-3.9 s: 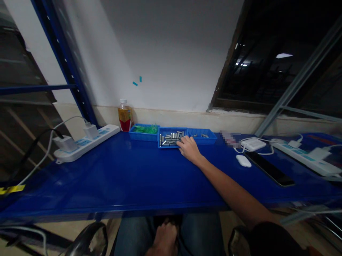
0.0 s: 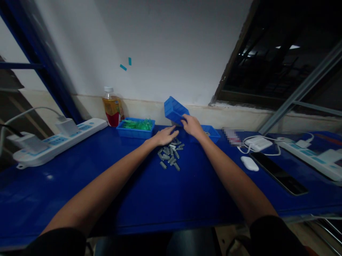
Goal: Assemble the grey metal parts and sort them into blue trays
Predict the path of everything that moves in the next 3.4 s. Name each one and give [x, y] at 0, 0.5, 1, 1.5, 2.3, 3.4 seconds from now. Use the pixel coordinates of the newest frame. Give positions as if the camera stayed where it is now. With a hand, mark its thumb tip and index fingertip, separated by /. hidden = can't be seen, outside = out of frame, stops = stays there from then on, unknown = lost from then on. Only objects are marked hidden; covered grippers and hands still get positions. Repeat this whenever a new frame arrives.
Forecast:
blue plastic tray: [176, 111] [164, 130] stops
blue plastic tray: [209, 133] [209, 133] [198, 134] [184, 134] [187, 126] [199, 128]
pile of small metal parts: [207, 133] [201, 135] [192, 137] [183, 140] [176, 150] [176, 150]
left hand: [178, 131]/[175, 128] [177, 143]/[178, 146] [174, 142]/[176, 140] [168, 131]/[168, 130] [171, 136]/[171, 137] [183, 142]/[183, 142]

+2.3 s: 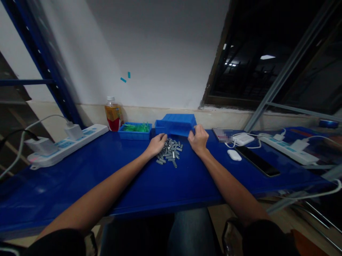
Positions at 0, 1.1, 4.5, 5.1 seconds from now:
blue plastic tray: [179, 124] [191, 128] [195, 130] [195, 130]
left hand: [166, 135]/[167, 136] [177, 139]/[177, 141] unknown
right hand: [193, 132]/[191, 131] [200, 127]/[200, 128] [181, 136]/[179, 130] [181, 136]/[179, 130]

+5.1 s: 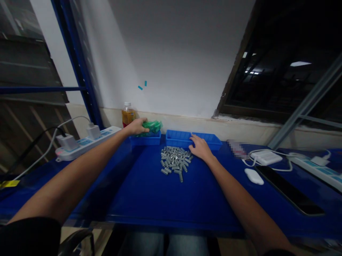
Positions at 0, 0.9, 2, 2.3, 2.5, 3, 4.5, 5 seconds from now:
bunch of green plastic bags: [151, 127] [178, 152] [169, 156] stops
bunch of green plastic bags: hidden [149, 134] [151, 133] [152, 132] [152, 132] [153, 130] [168, 154] [168, 154]
left hand: [148, 131]/[147, 126] [173, 155]/[179, 150] [156, 138]/[152, 136] unknown

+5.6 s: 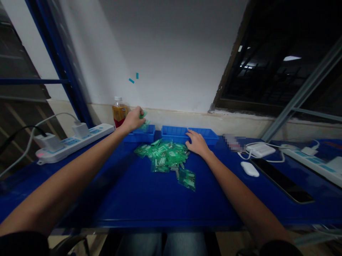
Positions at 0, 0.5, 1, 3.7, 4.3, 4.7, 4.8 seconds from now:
small bunch of green plastic bags: [143, 121] [165, 146] [162, 150] [162, 150] [162, 150] hidden hidden
left hand: [144, 121]/[143, 115] [170, 147]/[165, 142] [153, 138]/[156, 129] unknown
right hand: [188, 141]/[186, 134] [189, 142]/[185, 136] [188, 141]/[185, 135] [188, 141]/[185, 136] [189, 140]/[186, 136] [195, 133]/[190, 127] [196, 134]/[190, 127]

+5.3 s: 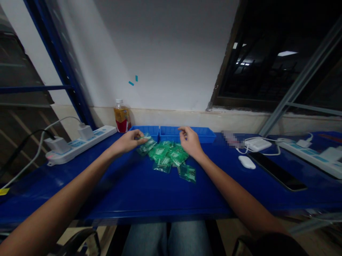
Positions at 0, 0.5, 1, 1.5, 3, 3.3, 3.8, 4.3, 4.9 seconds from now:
small green plastic bag: [146, 142] [164, 137] [163, 142] [158, 135] [167, 138] [167, 136] [162, 133] [167, 139] [162, 134]
left hand: [148, 139]/[143, 139] [161, 137]/[161, 138] [158, 144]/[159, 140] [152, 138]/[154, 134] [158, 142]/[163, 140] [159, 138]/[160, 134] [155, 141]/[157, 140] [157, 140]/[162, 138] [158, 138]/[157, 130]
right hand: [180, 135]/[176, 131] [171, 138]/[172, 143] [172, 147]/[172, 150] [173, 136]/[170, 140] [171, 138]/[174, 132] [172, 139]/[174, 135] [174, 136]/[173, 140] [174, 141]/[175, 137] [174, 138]/[170, 141]

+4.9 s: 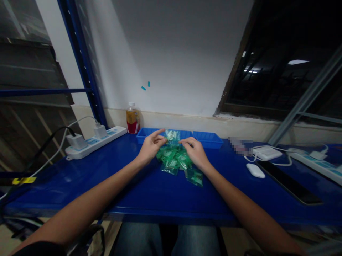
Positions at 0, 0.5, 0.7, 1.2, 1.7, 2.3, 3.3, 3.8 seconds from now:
small green plastic bag: [172, 137] [177, 142] [177, 144] [174, 139] [176, 143] [156, 131] hidden hidden
small green plastic bag: hidden hidden hidden hidden hidden hidden [184, 136] [190, 130]
left hand: [168, 141]/[167, 133] [169, 143]/[171, 139] [166, 137]/[169, 139] [168, 144]/[168, 142] [165, 136]/[169, 139] [155, 134]/[154, 131] [164, 141]/[167, 136] [181, 124]/[182, 133]
right hand: [183, 141]/[179, 145] [183, 142]/[184, 140] [187, 143]/[185, 142] [183, 140]/[180, 146] [184, 143]/[183, 142] [185, 143]/[183, 141] [191, 138]/[192, 139] [199, 135]/[197, 136]

